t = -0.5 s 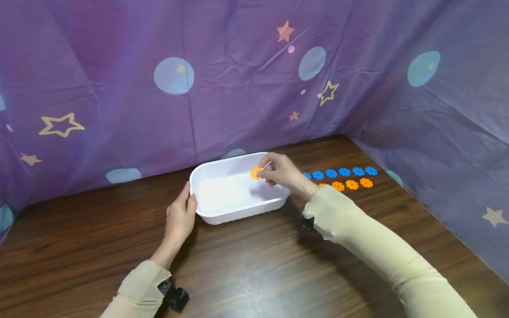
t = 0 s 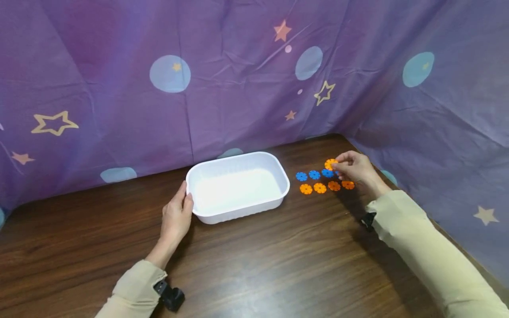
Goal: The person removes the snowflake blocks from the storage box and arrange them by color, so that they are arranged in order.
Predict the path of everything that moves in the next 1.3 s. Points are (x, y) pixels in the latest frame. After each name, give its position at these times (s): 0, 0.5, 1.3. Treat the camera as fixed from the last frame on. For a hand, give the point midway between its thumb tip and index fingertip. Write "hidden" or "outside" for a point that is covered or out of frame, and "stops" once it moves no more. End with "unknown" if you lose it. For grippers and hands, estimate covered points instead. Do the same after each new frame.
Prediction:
orange snowflake block: (331, 164) (372, 175) (374, 180)
right hand: (338, 164) (376, 174) (381, 183)

